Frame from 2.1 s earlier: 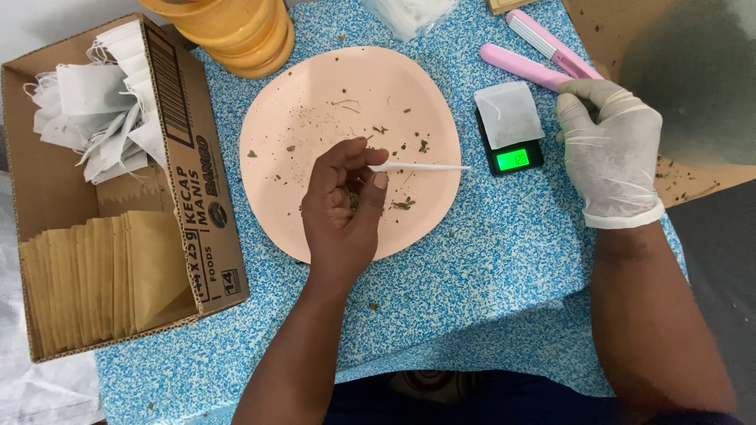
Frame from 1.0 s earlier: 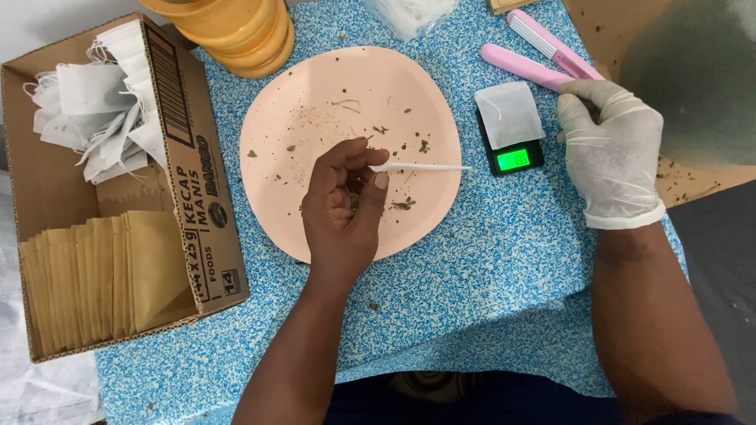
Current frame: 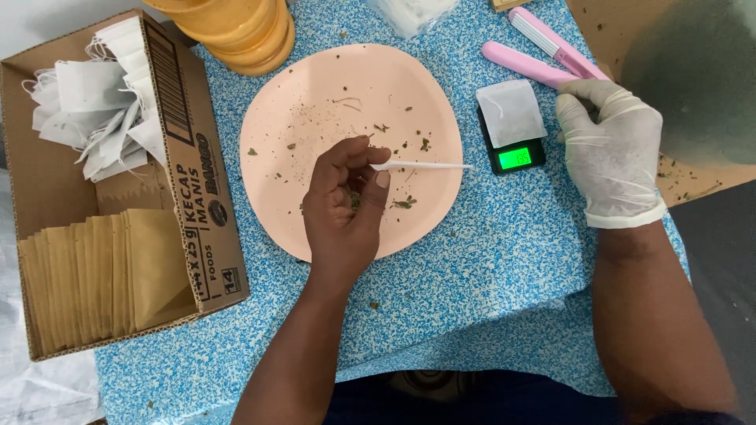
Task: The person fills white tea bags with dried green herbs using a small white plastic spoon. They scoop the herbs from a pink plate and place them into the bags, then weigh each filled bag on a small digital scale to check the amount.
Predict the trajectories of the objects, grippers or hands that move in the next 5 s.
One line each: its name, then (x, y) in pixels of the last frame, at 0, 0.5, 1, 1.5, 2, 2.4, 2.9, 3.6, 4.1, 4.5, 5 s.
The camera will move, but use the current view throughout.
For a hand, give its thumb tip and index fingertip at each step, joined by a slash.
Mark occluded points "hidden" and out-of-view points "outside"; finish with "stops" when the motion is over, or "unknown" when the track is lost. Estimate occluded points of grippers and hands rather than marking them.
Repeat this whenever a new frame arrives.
white tea bag: (512, 112) (512, 112) (510, 113) (507, 91) (417, 176) (382, 157) (379, 155) (380, 157) (383, 156) stops
left hand: (382, 175)/(366, 143) (382, 176)/(365, 142) (383, 175)/(367, 142) (388, 178)/(374, 146) (421, 200)/(415, 176) (388, 178)/(378, 157) (384, 175)/(375, 157) (385, 177)/(377, 155) (388, 177)/(380, 153) stops
right hand: (562, 96)/(555, 85) (551, 103)/(550, 86) (533, 116)/(541, 92) (527, 118)/(543, 86) (457, 184)/(460, 168) (533, 122)/(525, 103) (530, 125)/(512, 119) (530, 124)/(512, 118) (547, 114)/(523, 106) (637, 81)/(579, 94) (556, 119)/(540, 140)

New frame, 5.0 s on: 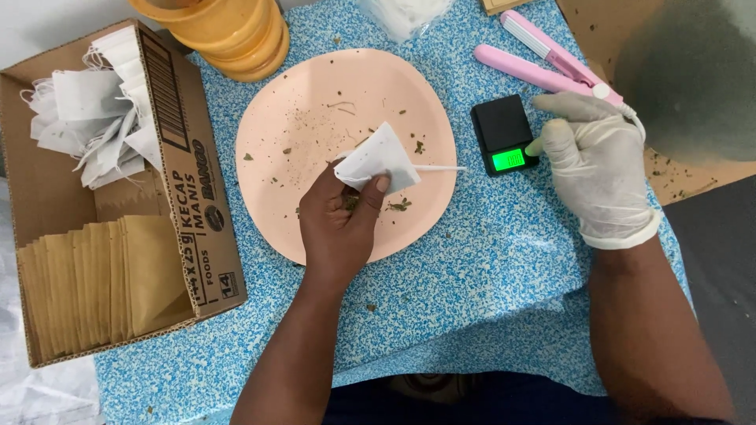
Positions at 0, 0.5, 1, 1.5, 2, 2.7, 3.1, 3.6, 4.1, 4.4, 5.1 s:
white tea bag: (379, 161) (381, 161) (416, 182) (518, 96) (508, 104) (505, 112) stops
left hand: (384, 182)/(375, 158) (386, 182)/(380, 162) (418, 201)/(414, 181) (396, 186)/(391, 165) stops
right hand: (545, 120)/(531, 141) (537, 122)/(529, 143) (439, 211)/(429, 172) (518, 122)/(510, 102) (525, 127)/(525, 107) (532, 118)/(540, 97) (546, 107)/(547, 87) stops

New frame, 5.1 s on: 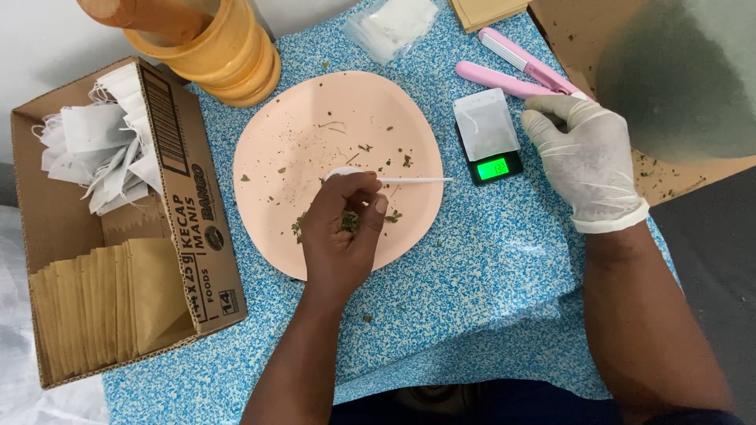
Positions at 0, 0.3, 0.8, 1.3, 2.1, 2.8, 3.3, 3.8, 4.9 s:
white tea bag: (486, 124) (486, 124) (488, 119) (451, 126) (275, 162) (286, 165) (314, 169) (314, 179) (327, 156)
small white plastic spoon: (391, 181) (391, 181) (391, 181) (391, 181) (391, 181) (395, 162) (391, 110) (382, 140) (388, 134)
left hand: (381, 199)/(377, 180) (380, 199)/(376, 181) (382, 200)/(378, 182) (365, 197)/(349, 160) (268, 172)/(273, 171) (268, 175)/(278, 182) (299, 184)/(300, 178) (295, 185)/(303, 168) (309, 181)/(292, 153)
right hand: (523, 116)/(523, 99) (517, 120)/(520, 100) (505, 135)/(508, 103) (479, 151)/(499, 92) (395, 204)/(392, 179) (401, 169)/(396, 160) (389, 117)/(389, 101) (372, 145)/(376, 144) (383, 140)/(389, 140)

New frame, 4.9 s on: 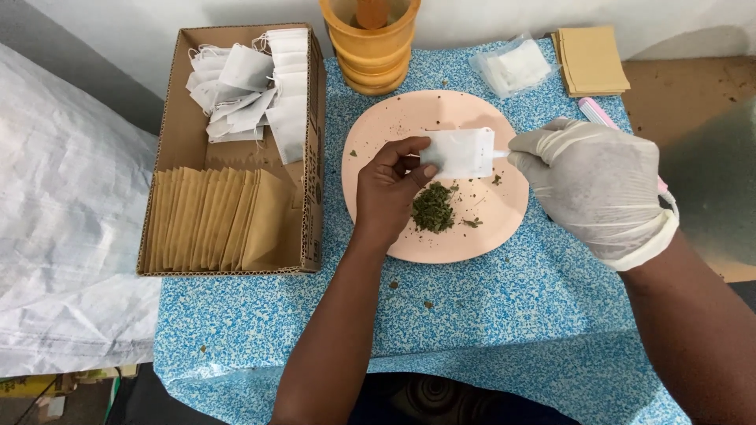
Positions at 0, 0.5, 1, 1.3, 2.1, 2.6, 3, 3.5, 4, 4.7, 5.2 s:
white tea bag: (457, 153) (458, 154) (455, 151) (451, 148) (453, 152) (446, 146) (432, 137) (417, 130) (458, 155) (455, 160) (449, 156)
small white plastic spoon: (501, 153) (501, 155) (503, 156) (515, 149) (519, 155) (530, 153) (535, 153) (482, 185) (489, 191) stops
left hand: (433, 169)/(426, 143) (433, 169)/(426, 143) (431, 167)/(422, 141) (427, 165)/(417, 139) (428, 166)/(419, 139) (422, 162)/(412, 136) (413, 157)/(390, 124) (404, 154)/(394, 132) (460, 181)/(449, 157) (450, 171)/(443, 162) (447, 169)/(435, 156)
right hand: (516, 154)/(514, 157) (533, 141)/(529, 167) (522, 152)/(516, 166) (530, 152)/(528, 148) (533, 160)/(527, 154) (543, 159)/(537, 150) (547, 164)/(539, 153) (496, 194)/(499, 186) (472, 165)/(476, 154) (590, 173)/(580, 156) (601, 185)/(593, 159)

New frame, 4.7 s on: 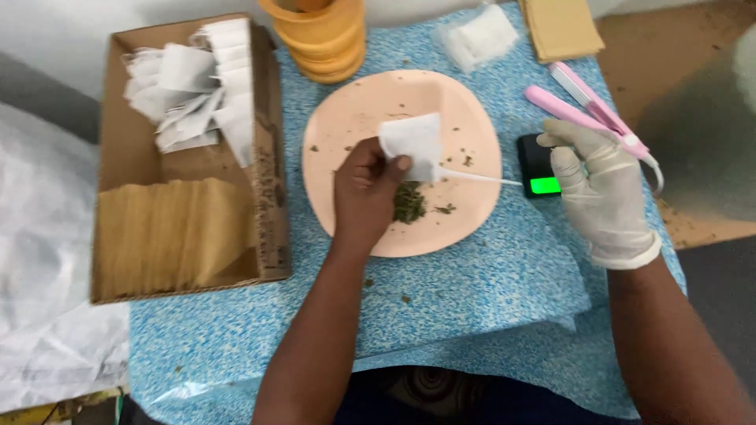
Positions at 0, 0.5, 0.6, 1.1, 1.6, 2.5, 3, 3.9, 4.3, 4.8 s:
white tea bag: (412, 146) (405, 144) (404, 145) (394, 139) (397, 141) (400, 141) (403, 145) (488, 189) (580, 135) (561, 140)
left hand: (407, 160)/(401, 150) (404, 158)/(392, 145) (404, 158)/(391, 145) (394, 154)/(380, 138) (398, 156)/(383, 138) (401, 156)/(386, 147) (405, 158)/(390, 143) (479, 206)/(470, 182) (463, 191)/(459, 165) (460, 189)/(455, 163)
right hand: (554, 147)/(544, 128) (570, 158)/(561, 129) (566, 158)/(557, 131) (559, 157)/(555, 135) (563, 156)/(554, 137) (606, 156)/(587, 135) (593, 157)/(580, 140) (500, 202)/(504, 174) (588, 146)/(599, 134) (576, 145)/(576, 124)

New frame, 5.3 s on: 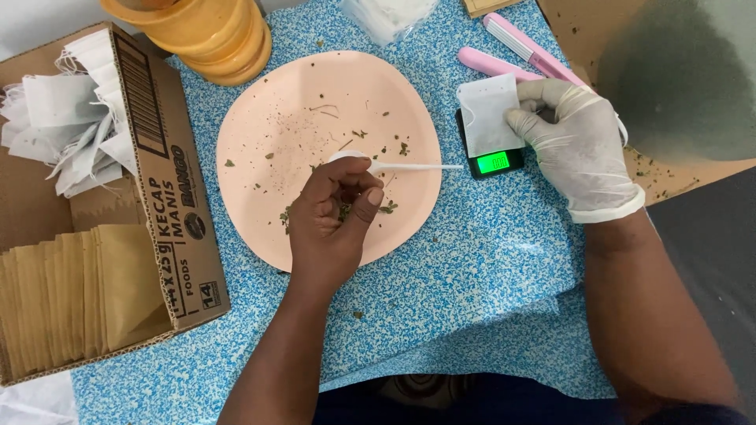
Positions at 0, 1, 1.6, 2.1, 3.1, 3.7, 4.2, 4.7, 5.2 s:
white tea bag: (490, 114) (489, 116) (489, 116) (489, 116) (489, 116) (489, 116) (489, 117) (487, 105) (423, 168)
left hand: (377, 192)/(367, 164) (373, 191)/(361, 162) (371, 190)/(361, 163) (372, 191)/(360, 162) (372, 191)/(362, 163) (372, 192)/(362, 163) (371, 191)/(361, 163) (372, 191)/(361, 163) (401, 205)/(384, 160)
right hand: (507, 115)/(502, 94) (546, 79)/(544, 63) (547, 80)/(543, 64) (546, 81)/(545, 64) (539, 83)/(538, 67) (512, 110)/(514, 78) (510, 110)/(511, 81) (518, 106)/(518, 72) (456, 175)/(465, 157)

